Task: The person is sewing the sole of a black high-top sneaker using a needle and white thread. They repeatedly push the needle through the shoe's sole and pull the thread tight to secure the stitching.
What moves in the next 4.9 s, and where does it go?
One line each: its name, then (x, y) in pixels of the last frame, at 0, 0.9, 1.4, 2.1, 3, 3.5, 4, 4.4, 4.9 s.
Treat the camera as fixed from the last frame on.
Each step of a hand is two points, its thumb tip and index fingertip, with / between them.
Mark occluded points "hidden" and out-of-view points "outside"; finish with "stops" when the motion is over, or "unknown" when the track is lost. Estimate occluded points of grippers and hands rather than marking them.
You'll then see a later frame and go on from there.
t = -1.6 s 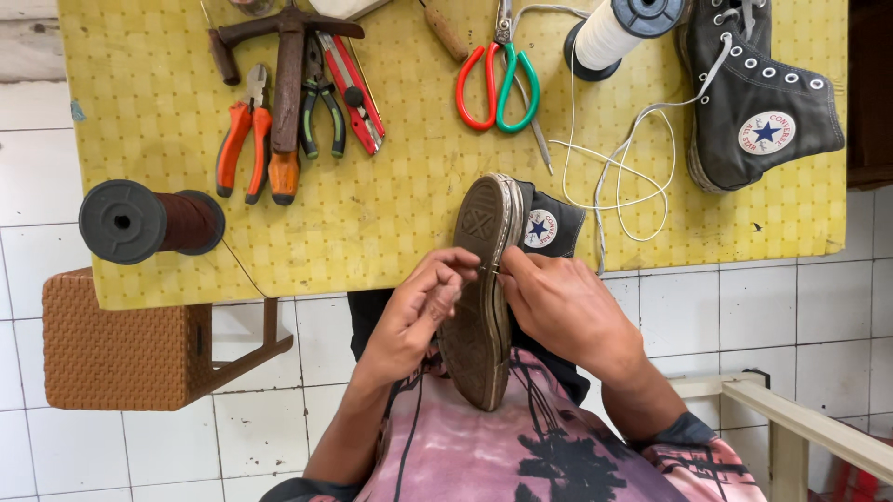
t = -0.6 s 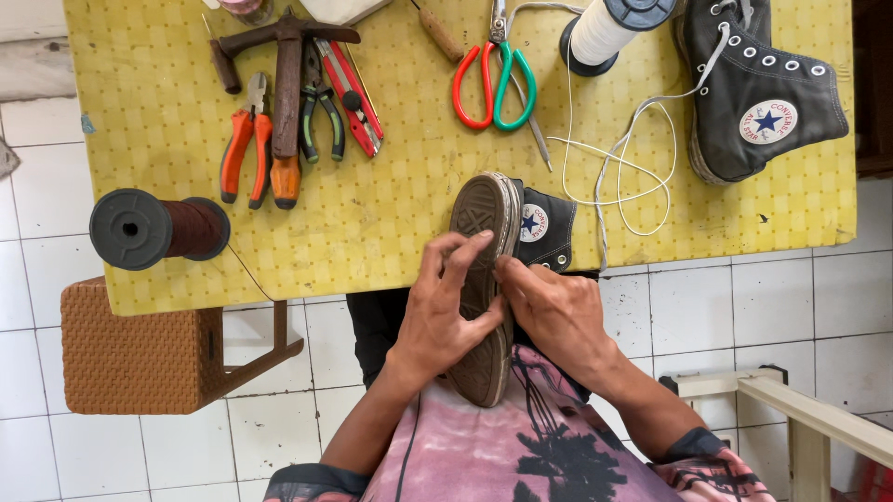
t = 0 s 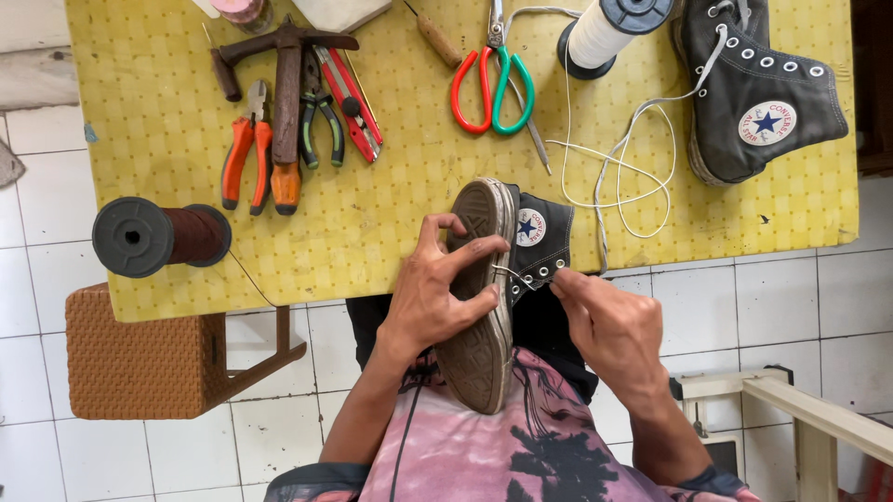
wooden-handled stitching needle: (553, 282) hidden hidden hidden hidden (570, 346) (838, 335) hidden hidden
white thread: (513, 273) (489, 264) (499, 269) (486, 265) (483, 272) (508, 323) (674, 267) (500, 269) (492, 265)
left hand: (495, 291)/(505, 249) (450, 278)/(475, 256) (447, 275)/(469, 253) (447, 276)/(468, 254) (442, 277)/(458, 258) (437, 278)/(453, 258) (439, 276)/(450, 257) (436, 277)/(451, 255) (413, 266)/(430, 247)
right hand: (558, 284)/(544, 283) (511, 295)/(490, 274) (493, 305)/(492, 286) (501, 271)/(500, 236) (496, 282)/(492, 280) (552, 385)/(558, 381) outside (495, 289)/(499, 294) (456, 296)/(480, 260)

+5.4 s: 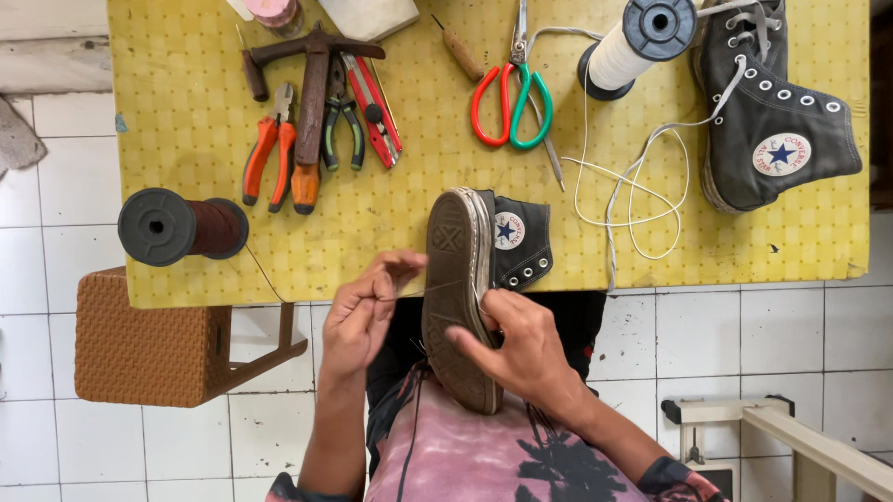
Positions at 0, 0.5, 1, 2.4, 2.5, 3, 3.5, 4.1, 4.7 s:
black high-top sneaker: (476, 286) (532, 288) (529, 294) (503, 295) (506, 296) (510, 290) stops
wooden-handled stitching needle: hidden (524, 335) hidden (639, 304) (619, 304) (521, 304) (523, 304) (541, 305) (540, 298)
white thread: (483, 297) (515, 302) (514, 301) (572, 276) (566, 284) (526, 292) (526, 288) (525, 275) (516, 286)
left hand: (388, 299)/(380, 323) (476, 264)/(480, 260) (497, 288)/(501, 277) (503, 307)/(484, 290) (503, 304)/(485, 291) (502, 302)/(486, 294) (503, 301)/(488, 290) stops
right hand: (451, 330)/(498, 335) (501, 326)/(526, 334) (507, 327)/(542, 348) (634, 292)/(634, 254) (618, 293)/(604, 266) (524, 305)/(509, 300) (526, 301)/(512, 298) (528, 297)/(534, 278) (515, 289)/(493, 273)

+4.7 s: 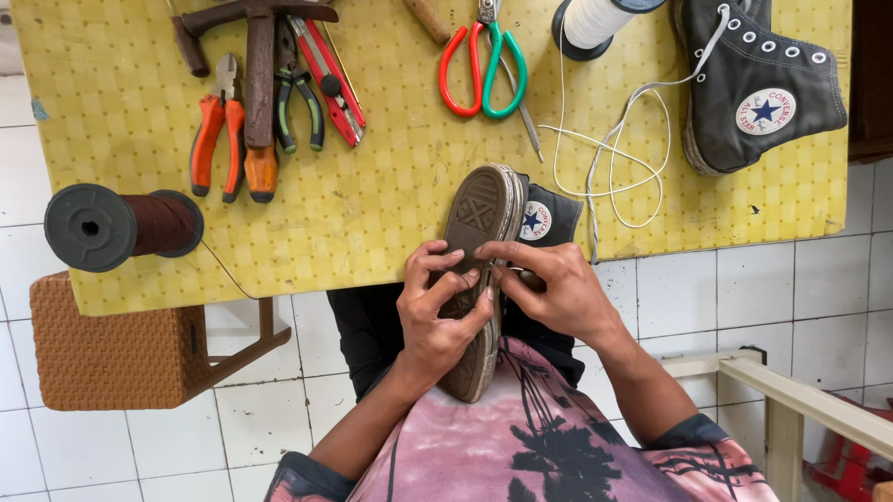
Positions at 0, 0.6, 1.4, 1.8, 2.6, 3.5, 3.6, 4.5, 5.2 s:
black high-top sneaker: (486, 271) (480, 274) (496, 266) (496, 259) (499, 254) (500, 254) (497, 253) (509, 253) (503, 265)
wooden-handled stitching needle: (525, 279) (522, 270) (511, 257) (511, 261) (568, 261) (544, 305) (542, 308) hidden hidden
white thread: (500, 268) (516, 252) hidden hidden (519, 261) (525, 253) (527, 257) (511, 249) (503, 250)
left hand: (488, 286)/(476, 277) (460, 287)/(458, 271) (497, 255)/(493, 253) (496, 266)/(491, 272) (502, 276)/(473, 281) (493, 258)/(507, 233) (494, 259)/(495, 232) (488, 250)/(468, 262) (477, 244)/(455, 265)
right hand: (499, 271)/(474, 255) (502, 268)/(520, 237) (524, 261)/(532, 264) (520, 256)/(507, 260) (581, 260)/(568, 255) (554, 255)/(549, 263) (548, 260)/(543, 266) (531, 269)/(523, 263) (522, 253)/(514, 257)

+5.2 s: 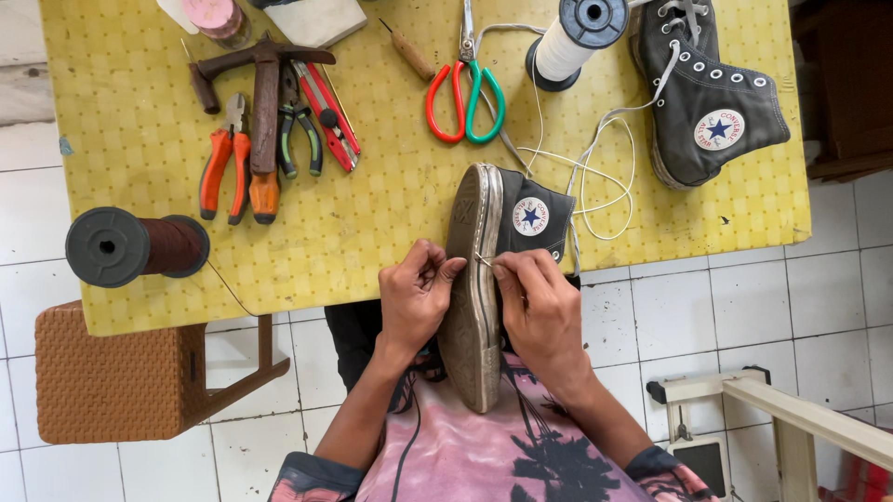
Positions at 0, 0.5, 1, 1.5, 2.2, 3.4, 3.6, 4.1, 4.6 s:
white thread: (486, 259) (481, 253) (562, 286) (507, 277) (487, 269) (475, 284) stops
left hand: (462, 256)/(442, 276) (463, 258)/(441, 277) (453, 259)/(438, 271) (454, 270)/(447, 293) (455, 257)/(426, 286) (457, 281)/(459, 266) (462, 281)/(461, 272) (460, 279)/(465, 277) (455, 274)/(453, 273)
right hand: (503, 261)/(496, 265) (490, 249)/(487, 251) (631, 316)/(642, 320) (556, 291)/(549, 268) (464, 302)/(495, 277) (459, 298)/(488, 320) (462, 293)/(496, 323) (464, 290)/(500, 314) (462, 294)/(492, 307)

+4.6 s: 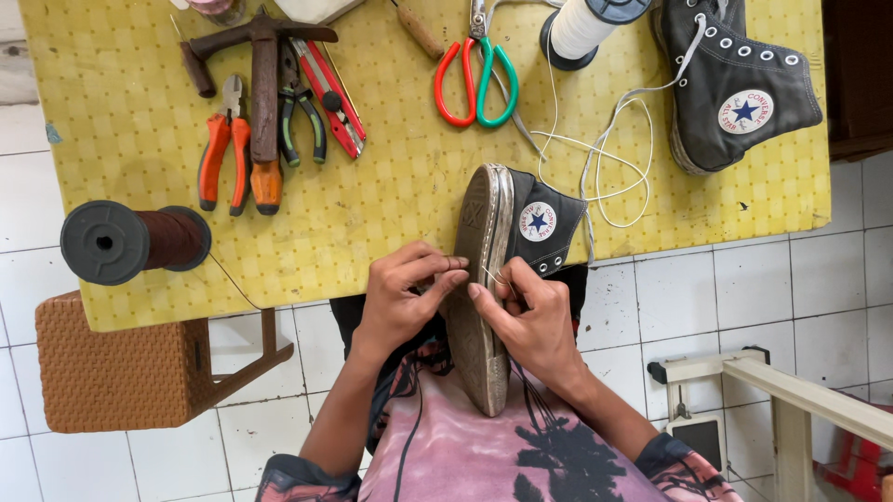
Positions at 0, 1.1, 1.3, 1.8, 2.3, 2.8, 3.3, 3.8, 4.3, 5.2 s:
wooden-handled stitching needle: hidden (579, 276) (517, 291) (521, 294) (514, 295) (507, 297) (508, 293) (510, 290) (511, 289) (504, 283)
white thread: (493, 278) (528, 274) (526, 273) (499, 272) (486, 284) (501, 281) (499, 278) stops
left hand: (466, 268)/(464, 267) (501, 336)/(476, 286) (501, 337)/(475, 282) (499, 334)/(475, 285) (493, 337)/(466, 285) (502, 335)/(474, 285) (504, 334)/(480, 283) stops
right hand: (473, 288)/(504, 302) (576, 285)/(566, 254) (515, 304)/(507, 285) (520, 282)/(508, 275) (481, 318)/(483, 322) (510, 306)/(494, 293) (516, 293)/(498, 287) (517, 289)/(499, 287) (516, 287)/(499, 284) (514, 283)/(518, 296)

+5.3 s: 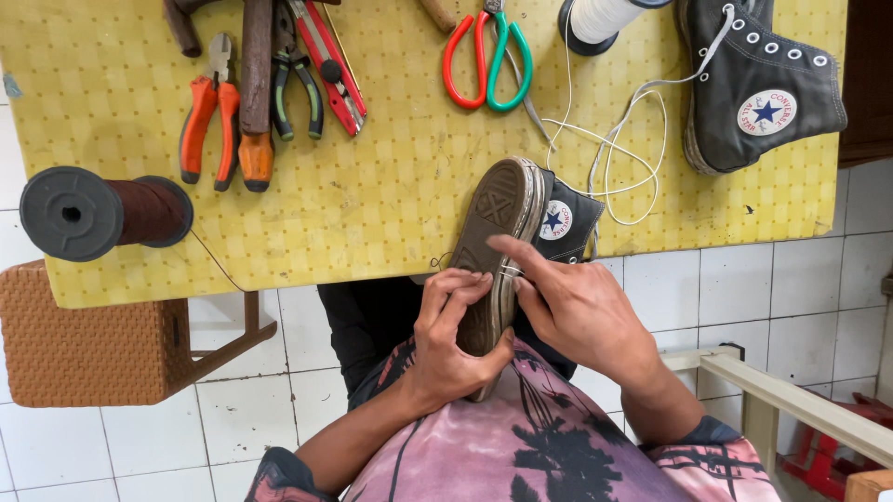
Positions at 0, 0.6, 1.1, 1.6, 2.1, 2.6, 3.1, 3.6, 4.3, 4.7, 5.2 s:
wooden-handled stitching needle: (516, 276) (531, 281) (530, 278) (518, 271) (515, 270) (517, 270) (528, 269) (576, 273) hidden hidden hidden
white thread: (511, 268) (511, 268) (512, 265) (505, 268) (510, 266) (515, 264) (520, 263) (531, 269) (512, 261) (509, 260) (648, 242)
left hand: (510, 329)/(492, 280) (510, 328)/(497, 283) (504, 312)/(494, 275) (481, 284)/(478, 288) (495, 269)/(495, 265) (505, 295)/(498, 275) (509, 289)/(502, 229) (514, 288)/(499, 248) (467, 268)/(501, 246) (460, 263)/(489, 252) (440, 268)/(456, 250)
right hand: (524, 284)/(496, 247) (512, 278)/(489, 260) (515, 274)/(500, 246) (524, 277)/(527, 276) (528, 279)/(527, 276) (525, 271)/(516, 274) (525, 272)/(531, 271) (580, 271)/(566, 272) (538, 323)/(519, 263) (530, 307)/(515, 271) (827, 264)/(844, 254)

